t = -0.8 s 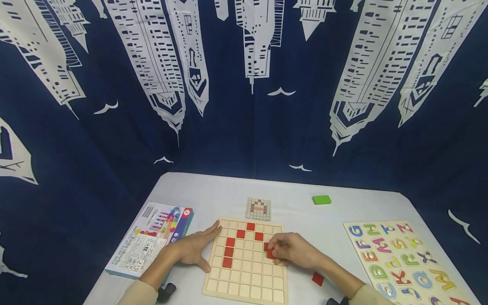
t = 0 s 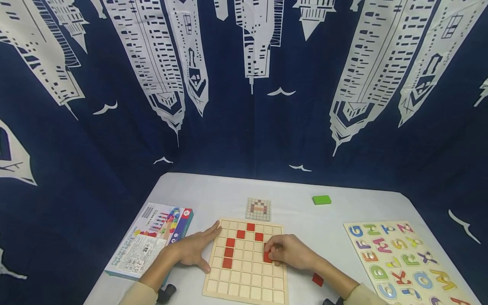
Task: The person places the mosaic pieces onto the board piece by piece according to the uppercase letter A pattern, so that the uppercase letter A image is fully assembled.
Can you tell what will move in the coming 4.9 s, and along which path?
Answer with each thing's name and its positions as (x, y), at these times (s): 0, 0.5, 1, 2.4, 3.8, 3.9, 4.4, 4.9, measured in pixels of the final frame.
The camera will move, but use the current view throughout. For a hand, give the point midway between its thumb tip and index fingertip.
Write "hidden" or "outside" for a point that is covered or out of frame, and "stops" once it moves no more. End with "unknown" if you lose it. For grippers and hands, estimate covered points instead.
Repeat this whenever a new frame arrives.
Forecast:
right hand: (272, 255) (272, 254) (272, 254) (287, 258) (325, 279) (325, 280) (323, 281) (321, 277)

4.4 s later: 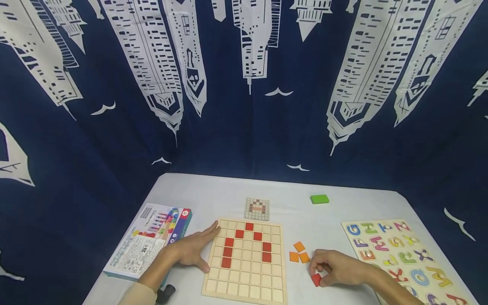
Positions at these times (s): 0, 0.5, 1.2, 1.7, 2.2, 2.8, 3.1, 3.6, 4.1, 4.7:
red square mosaic tile: (316, 280) (315, 274) (313, 267) (297, 265) (282, 263) (270, 267) stops
right hand: (321, 280) (319, 276) (318, 265) (303, 261) (287, 260) (274, 264) (272, 264) stops

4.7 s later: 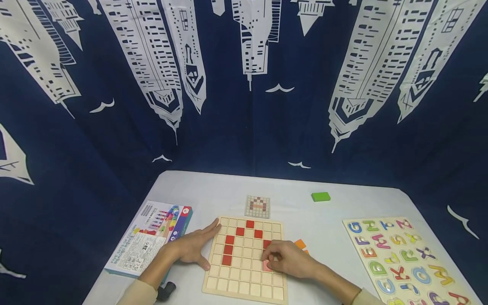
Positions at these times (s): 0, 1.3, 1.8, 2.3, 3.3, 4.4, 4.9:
right hand: (270, 264) (271, 262) (276, 257) (285, 250) (302, 245) stops

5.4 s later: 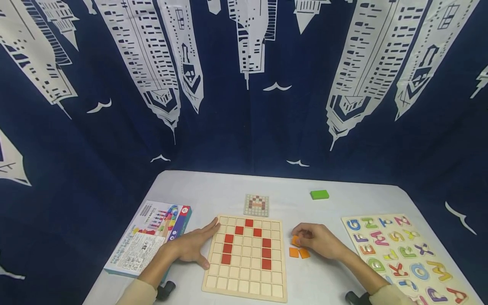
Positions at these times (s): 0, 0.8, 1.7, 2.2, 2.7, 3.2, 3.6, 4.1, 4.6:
orange square mosaic tile: (296, 241) (283, 243) (263, 246) (254, 245) (246, 249) (241, 249) stops
right hand: (299, 238) (285, 239) (266, 242) (257, 241) (249, 244) (245, 244) (243, 244) stops

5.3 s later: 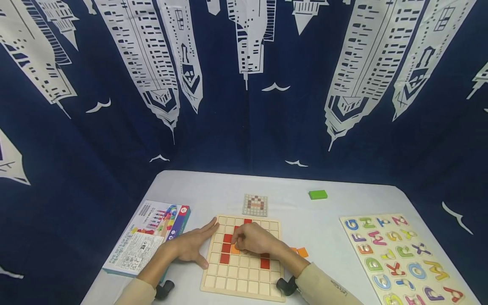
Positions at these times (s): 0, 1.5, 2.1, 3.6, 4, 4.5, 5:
orange square mosaic tile: (294, 250) (294, 250) (294, 250) (291, 253) (290, 250) (288, 247) (281, 248)
right hand: (240, 246) (254, 240) (284, 239) (297, 253) (296, 249) (294, 245) (286, 246)

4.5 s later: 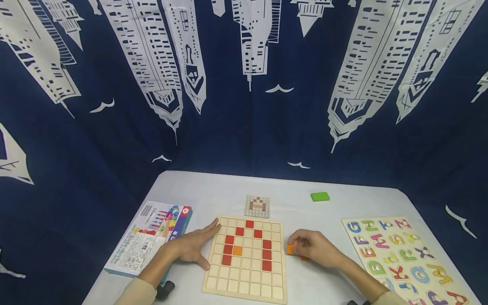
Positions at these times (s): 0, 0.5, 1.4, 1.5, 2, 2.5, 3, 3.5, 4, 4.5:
orange square mosaic tile: (291, 249) (284, 250) (269, 246) (268, 246) (259, 246) (253, 247) (247, 251) stops
right hand: (296, 247) (289, 249) (274, 245) (273, 244) (263, 244) (258, 244) (253, 247) stops

